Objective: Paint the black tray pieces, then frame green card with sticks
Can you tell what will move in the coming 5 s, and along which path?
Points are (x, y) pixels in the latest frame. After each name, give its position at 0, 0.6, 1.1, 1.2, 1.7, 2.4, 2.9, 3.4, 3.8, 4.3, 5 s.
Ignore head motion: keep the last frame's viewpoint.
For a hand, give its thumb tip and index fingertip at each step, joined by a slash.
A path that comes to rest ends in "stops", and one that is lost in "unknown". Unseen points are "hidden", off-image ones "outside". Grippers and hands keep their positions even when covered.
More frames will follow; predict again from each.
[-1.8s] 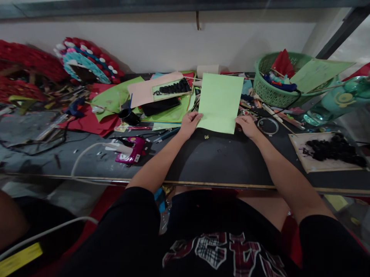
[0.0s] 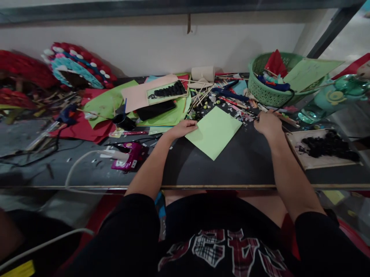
light green paper sheet: (214, 132) (214, 119) (210, 116) (210, 113) (217, 117) (213, 119) (214, 117) (215, 122) (217, 122) (220, 122) (213, 123)
left hand: (198, 130)/(197, 130) (194, 118)/(194, 114) (193, 118)/(192, 109) (190, 119)/(191, 110) (199, 126)/(204, 121) (207, 126)/(204, 117) (217, 135)/(214, 137) (218, 138)/(211, 141) (217, 139)/(210, 139) (215, 137)/(209, 137) (193, 122)/(188, 123)
right hand: (252, 120)/(259, 117) (247, 119)/(248, 116) (251, 117)/(250, 112) (251, 116)/(248, 111) (244, 116)/(242, 106) (224, 129)/(221, 130) (220, 131)/(217, 131) (223, 130)/(222, 130) (228, 126)/(227, 125) (232, 121)/(231, 121) (246, 112)/(242, 108)

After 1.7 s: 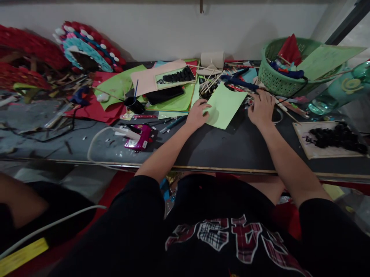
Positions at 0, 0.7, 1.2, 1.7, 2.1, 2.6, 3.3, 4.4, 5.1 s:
light green paper sheet: (224, 105) (221, 106) (222, 103) (223, 108) (225, 109) (229, 108) (222, 109) stops
left hand: (207, 113)/(212, 109) (215, 112)/(212, 103) (225, 121)/(221, 124) (226, 124)/(218, 127) (225, 125)/(217, 125) (224, 121)/(218, 121) (203, 107)/(196, 108) (205, 103)/(201, 104) (212, 109)/(208, 109)
right hand: (252, 105)/(251, 94) (231, 116)/(228, 118) (227, 117)/(225, 118) (231, 117)/(230, 117) (236, 113)/(235, 113) (241, 109)/(239, 109) (255, 99)/(252, 95) (237, 114)/(237, 115) (241, 113)/(241, 114)

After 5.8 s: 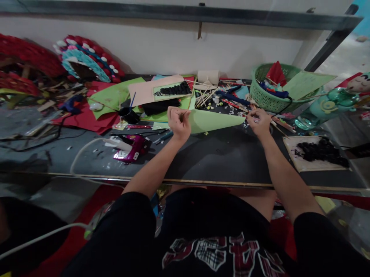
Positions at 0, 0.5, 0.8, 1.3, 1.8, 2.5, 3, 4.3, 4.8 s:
light green paper sheet: (213, 121) (217, 120) (228, 117) (229, 115) (207, 106) (210, 126) (216, 137) (211, 121) (227, 123)
right hand: (246, 117)/(246, 118) (240, 114)/(239, 116) (242, 110)/(241, 112) (243, 112)/(236, 114) (234, 115)/(235, 110) (234, 123)/(235, 127) (234, 124)/(233, 124) (242, 116)/(242, 119) (238, 116)/(238, 118)

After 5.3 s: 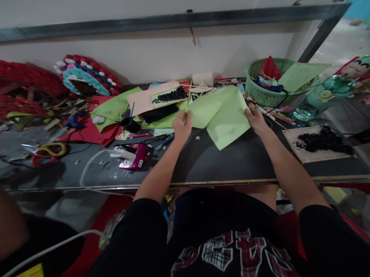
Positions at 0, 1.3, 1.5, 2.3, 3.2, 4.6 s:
light green paper sheet: (223, 114) (222, 158) (223, 157) (221, 157) (224, 156) (220, 120)
left hand: (190, 115)/(192, 114) (215, 128)/(216, 127) (216, 127)/(219, 126) (222, 123)/(220, 124) (219, 123)/(216, 129) (191, 108)/(188, 109)
right hand: (244, 110)/(241, 113) (220, 128)/(219, 129) (220, 126)/(220, 128) (222, 123)/(221, 126) (223, 122)/(223, 125) (240, 112)/(239, 110)

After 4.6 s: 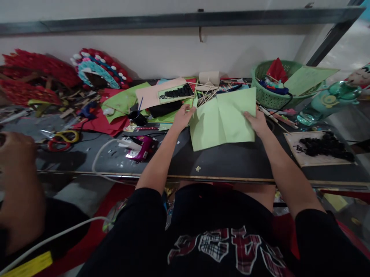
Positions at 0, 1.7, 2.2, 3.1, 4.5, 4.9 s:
light green paper sheet: (223, 119) (222, 122) (222, 128) (224, 125) (226, 114) (226, 117)
left hand: (196, 107)/(193, 107) (192, 106)/(187, 115) (195, 108)/(190, 115) (194, 107)/(191, 115) (200, 111)/(196, 117) (200, 112)/(195, 119)
right hand: (242, 113)/(242, 111) (250, 107)/(254, 116) (250, 107)/(251, 115) (254, 105)/(257, 116) (253, 108)/(254, 118) (253, 108)/(256, 118)

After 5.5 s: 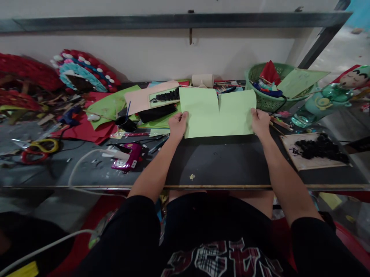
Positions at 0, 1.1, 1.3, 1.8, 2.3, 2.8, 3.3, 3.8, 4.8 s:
light green paper sheet: (219, 113) (208, 111) (211, 114) (213, 115) (214, 116) (214, 126) (217, 139) (218, 141) (215, 148)
torn light green paper half: hidden (239, 108) (238, 110) (238, 106) (236, 108) (240, 115) (253, 100) (270, 83) (270, 83)
left hand: (188, 112)/(185, 121) (197, 113)/(191, 123) (198, 115)/(192, 125) (199, 116)/(197, 124) (201, 117)/(197, 125) (201, 123)/(195, 131) (204, 135)/(212, 125) (216, 144)/(220, 140) (194, 162)/(200, 162)
right hand: (250, 107)/(253, 119) (245, 113)/(243, 121) (241, 115)/(237, 122) (237, 117)/(230, 118) (234, 118)/(226, 120) (238, 115)/(235, 119) unknown

